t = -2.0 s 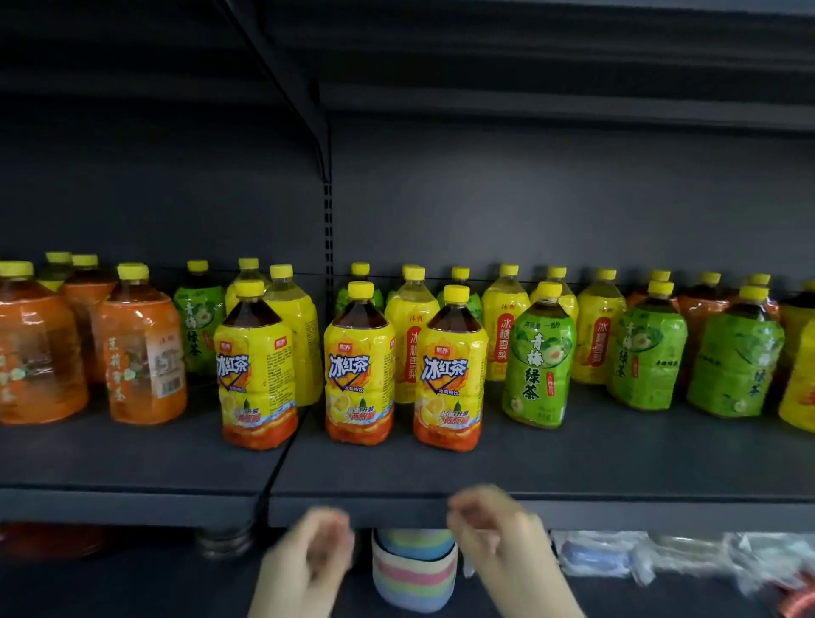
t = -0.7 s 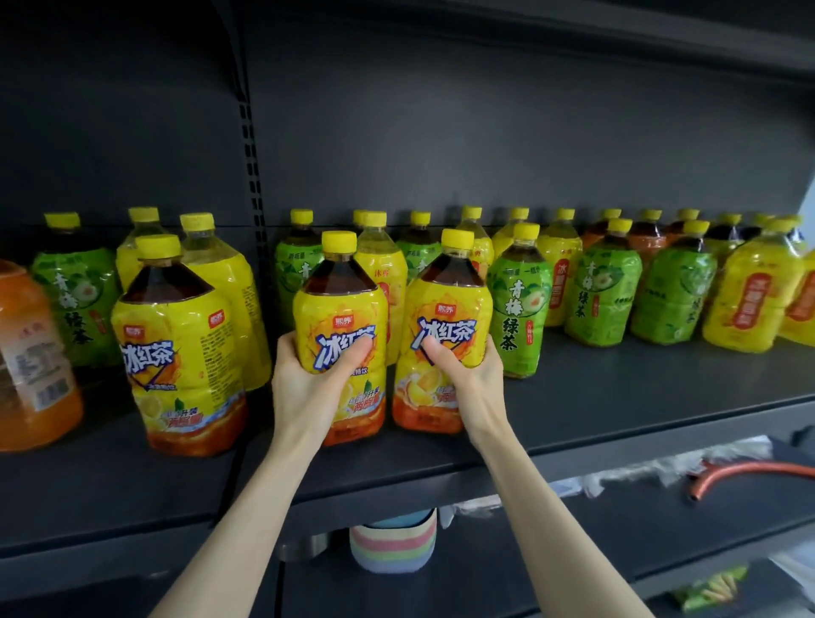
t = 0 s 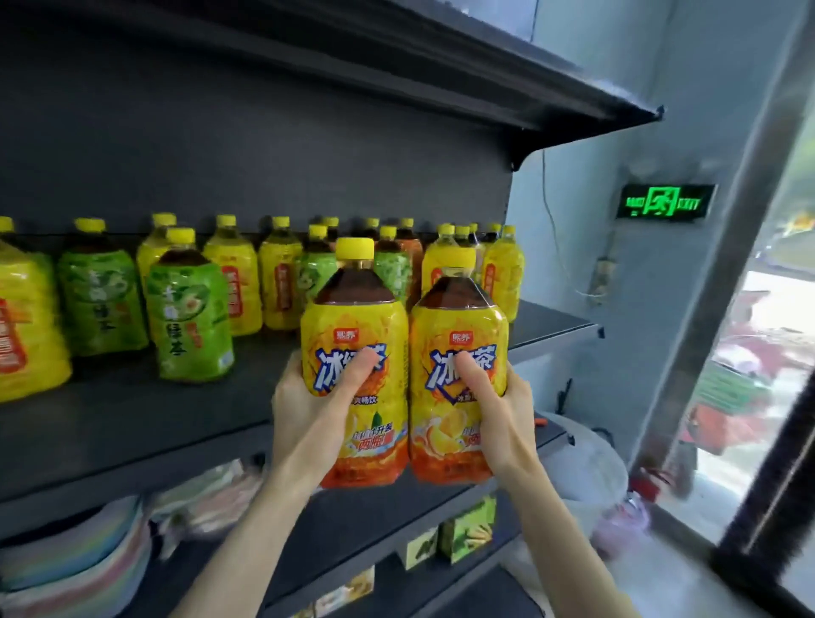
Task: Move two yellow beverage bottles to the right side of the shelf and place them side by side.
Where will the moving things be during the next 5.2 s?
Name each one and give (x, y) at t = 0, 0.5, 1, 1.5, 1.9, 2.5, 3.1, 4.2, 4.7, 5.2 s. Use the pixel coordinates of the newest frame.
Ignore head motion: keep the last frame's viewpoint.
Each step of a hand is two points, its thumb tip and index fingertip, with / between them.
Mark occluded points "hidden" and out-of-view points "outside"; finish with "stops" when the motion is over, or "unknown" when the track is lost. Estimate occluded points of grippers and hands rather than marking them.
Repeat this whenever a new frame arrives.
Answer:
yellow-label iced black tea bottle: (355, 370) (533, 317) (570, 283) (573, 283) (549, 279) (516, 270) (507, 269) (499, 252) stops
yellow-label iced black tea bottle: (457, 372) (591, 329) (612, 293) (597, 285) (570, 283) (554, 282) (549, 281) (514, 282) (506, 281) (514, 278)
left hand: (372, 353)/(351, 339) (556, 299)/(527, 292) (594, 266)/(564, 264) (597, 265)/(563, 268) (570, 263)/(538, 262) (533, 259)/(508, 258) (524, 260)/(501, 257) (545, 259)/(530, 247) (538, 259)/(521, 247) (550, 281)/(540, 280)
right hand: (456, 359)/(449, 358) (613, 312)/(586, 325) (630, 275)/(613, 289) (623, 269)/(610, 280) (595, 265)/(584, 275) (576, 266)/(570, 270) (576, 265)/(564, 269) (546, 285)/(540, 268) (540, 285)/(533, 268) (564, 287)/(556, 275)

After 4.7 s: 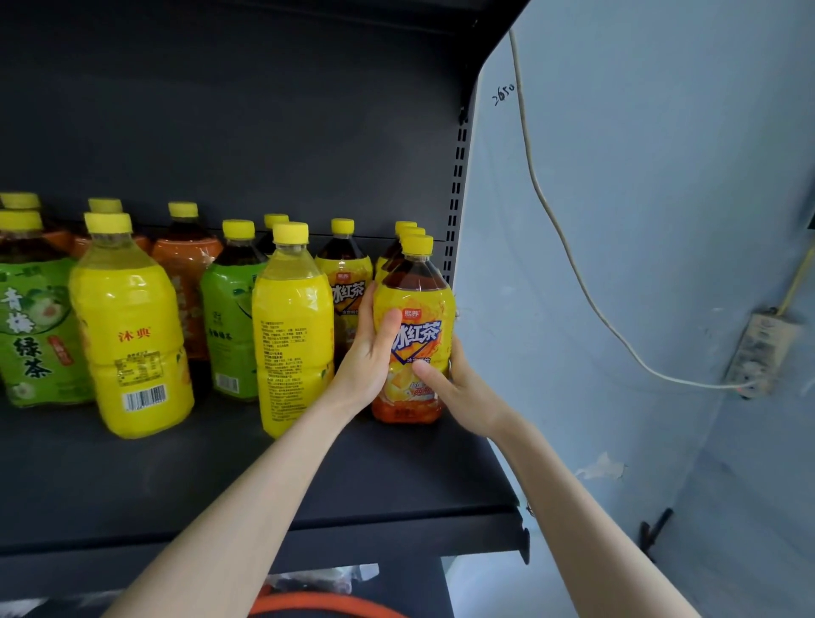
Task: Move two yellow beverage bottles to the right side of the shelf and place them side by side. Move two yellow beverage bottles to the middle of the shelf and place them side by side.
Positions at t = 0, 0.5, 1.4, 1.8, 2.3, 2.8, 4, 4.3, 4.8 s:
yellow-label iced black tea bottle: (413, 335) (441, 328) stops
yellow pear drink bottle: (130, 331) (130, 331) (130, 331) (135, 331) (128, 338) outside outside outside outside
yellow pear drink bottle: (293, 334) (293, 334) (293, 334) (292, 337) (257, 349) outside outside outside outside
left hand: (393, 307)/(379, 274) (383, 369)/(379, 359) (125, 350)/(77, 328) (145, 361)/(102, 329) (104, 329)/(121, 318) outside outside outside outside
right hand: (413, 365)/(422, 323) (435, 388)/(451, 351) (244, 370)/(307, 350) (236, 367)/(331, 329) (219, 341)/(281, 334) outside outside outside outside

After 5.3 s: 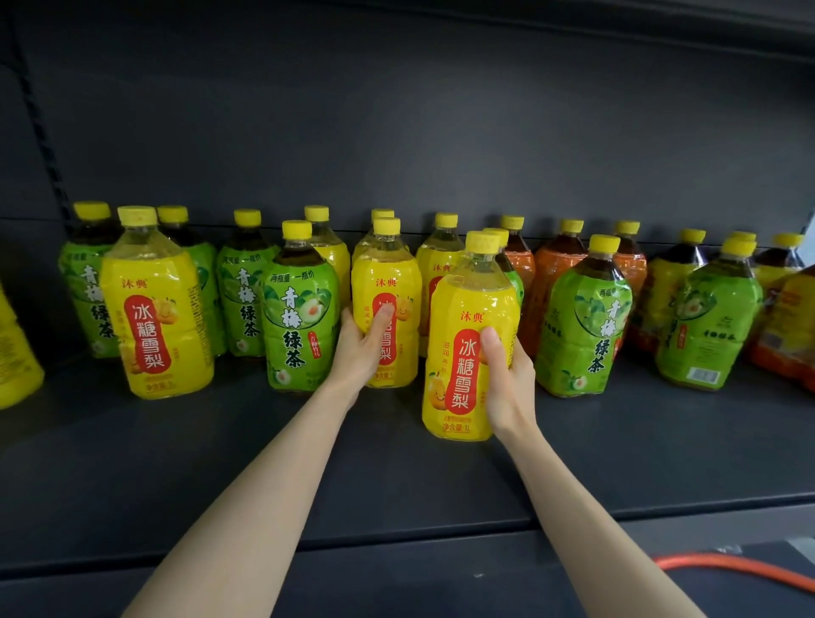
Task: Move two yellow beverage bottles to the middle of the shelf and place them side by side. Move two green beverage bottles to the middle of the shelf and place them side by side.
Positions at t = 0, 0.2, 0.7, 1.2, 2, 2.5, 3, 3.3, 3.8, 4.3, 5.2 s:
yellow pear drink bottle: (386, 307) (386, 307) (363, 304) stops
yellow pear drink bottle: (471, 342) (470, 342) (394, 339) (389, 334) stops
green plum tea bottle: (299, 310) (299, 310) (299, 310) (299, 310) (299, 310) (301, 312) (285, 351) (290, 365) (223, 366) (69, 354) (70, 315)
green plum tea bottle: (509, 274) (509, 274) (509, 274) (509, 274) (509, 274) (486, 313) (484, 354) (475, 373) (347, 377) (152, 371) (58, 355)
left hand: (389, 304)/(366, 295) (386, 311)/(365, 301) (383, 303)/(361, 273) (377, 305)/(356, 272) (327, 319)/(286, 296) (327, 313)/(258, 289) (323, 360)/(240, 328) (301, 366)/(247, 339) (209, 359)/(189, 335) (18, 346)/(35, 324) (22, 309)/(32, 298)
right hand: (482, 329)/(474, 318) (477, 323)/(475, 320) (392, 328)/(419, 323) (395, 343)/(418, 313) (449, 326)/(477, 305) (457, 327)/(520, 286) (473, 378)/(533, 315) (456, 367)/(489, 346) (351, 367)/(363, 340) (147, 349)/(181, 343) (26, 331)/(121, 322)

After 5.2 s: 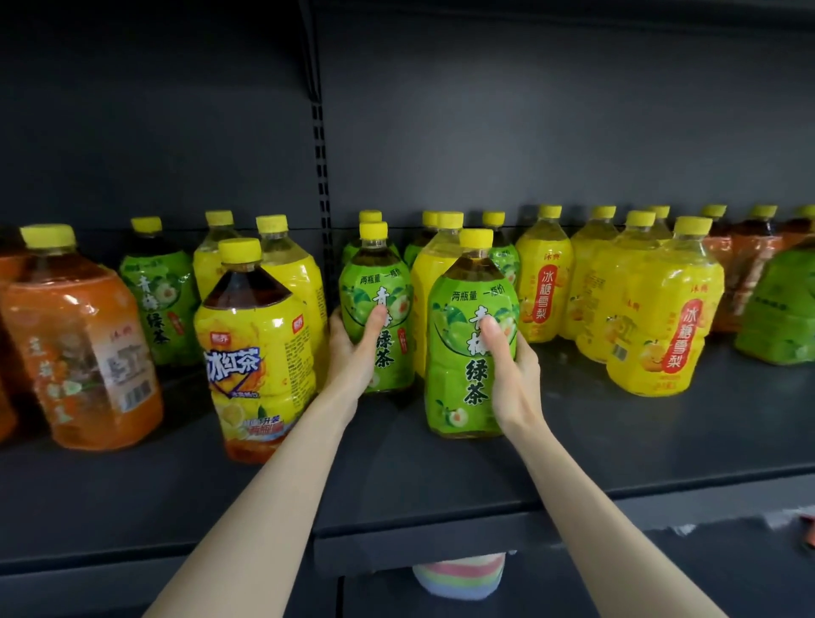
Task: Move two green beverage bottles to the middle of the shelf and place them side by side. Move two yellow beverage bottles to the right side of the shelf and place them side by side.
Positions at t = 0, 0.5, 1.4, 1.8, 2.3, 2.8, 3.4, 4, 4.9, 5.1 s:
green plum tea bottle: (376, 311) (374, 304) (352, 273) stops
green plum tea bottle: (471, 338) (470, 339) (440, 343) (383, 340) (378, 332) stops
orange jasmine honey tea bottle: (84, 344) (84, 344) (84, 344) (84, 344) (84, 344) (84, 344) (84, 344) (113, 340) (162, 330) (175, 323)
yellow-label iced black tea bottle: (255, 356) (255, 356) (255, 356) (255, 356) (255, 356) (255, 356) (255, 356) (275, 353) (231, 357) (239, 350)
left hand: (377, 305)/(344, 298) (373, 297)/(343, 290) (373, 322)/(378, 310) (360, 309)/(347, 280) (348, 303)/(339, 278) (350, 303)/(336, 279) (307, 383)/(323, 384) (69, 386)/(2, 347) (136, 355)/(99, 330) (146, 347)/(126, 323)
right hand: (481, 316)/(475, 311) (480, 327)/(472, 315) (444, 333)/(458, 332) (385, 337)/(392, 320) (385, 343)/(401, 306) (388, 341)/(405, 308) (386, 386)/(381, 386) (199, 363)/(314, 311) (133, 364)/(234, 327) (156, 356)/(241, 321)

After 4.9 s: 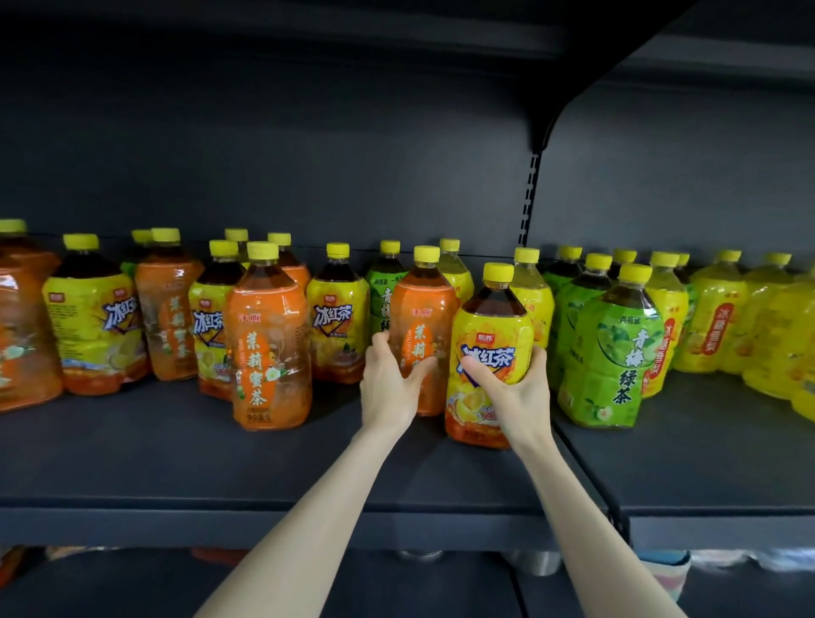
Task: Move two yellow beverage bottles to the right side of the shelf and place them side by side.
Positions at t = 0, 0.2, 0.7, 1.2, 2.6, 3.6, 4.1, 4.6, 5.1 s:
yellow-label iced black tea bottle: (489, 361) (490, 355) (491, 354) (491, 353) outside outside outside outside outside
yellow-label iced black tea bottle: (337, 317) (337, 317) (341, 316) (363, 332) outside outside outside outside outside
left hand: (432, 352)/(390, 330) (430, 346)/(399, 326) (365, 270)/(308, 252) (394, 289)/(355, 266) outside outside outside outside outside
right hand: (458, 359)/(507, 336) (463, 354)/(509, 332) (464, 353)/(508, 331) (467, 354)/(509, 330) outside outside outside outside outside

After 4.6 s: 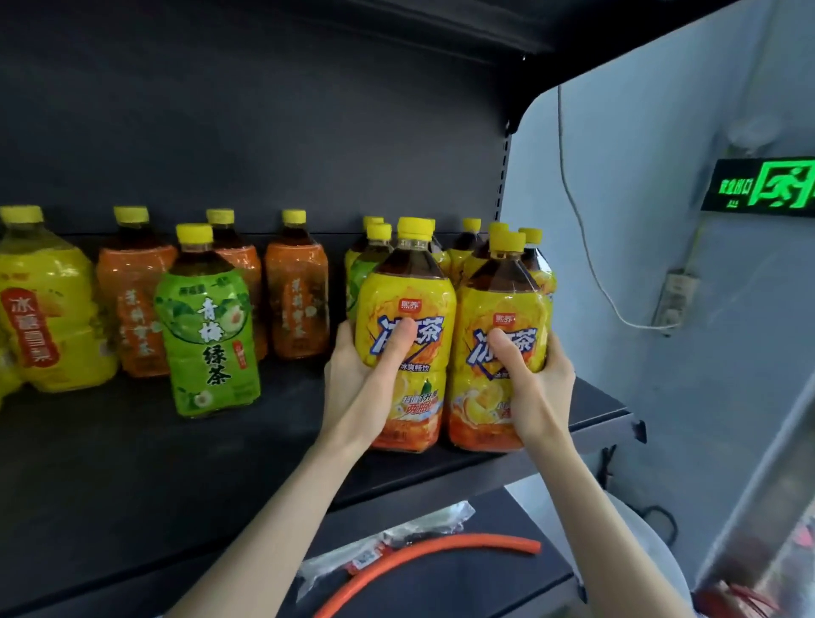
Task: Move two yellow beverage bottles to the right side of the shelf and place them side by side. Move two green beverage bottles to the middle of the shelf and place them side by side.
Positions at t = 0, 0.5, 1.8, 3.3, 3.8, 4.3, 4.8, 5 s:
yellow-label iced black tea bottle: (536, 271) (536, 271) (536, 271) (523, 306) (518, 305) (531, 305) stops
yellow-label iced black tea bottle: (499, 348) (560, 333) (555, 326) (471, 315) (460, 311) (469, 310) stops
yellow-label iced black tea bottle: (404, 340) (512, 335) (456, 293) (443, 254) stops
left hand: (413, 322)/(389, 307) (499, 326)/(469, 317) (458, 290)/(418, 287) (504, 295)/(451, 286) (483, 295)/(448, 286) (486, 317)/(451, 303) (364, 341)/(366, 342) (273, 345)/(230, 330)
right hand: (492, 331)/(501, 319) (575, 324)/(562, 316) (575, 322)/(556, 310) (518, 295)/(541, 272) (515, 301)/(525, 282) (531, 323)/(552, 282) (463, 326)/(457, 322) (389, 330)/(393, 309)

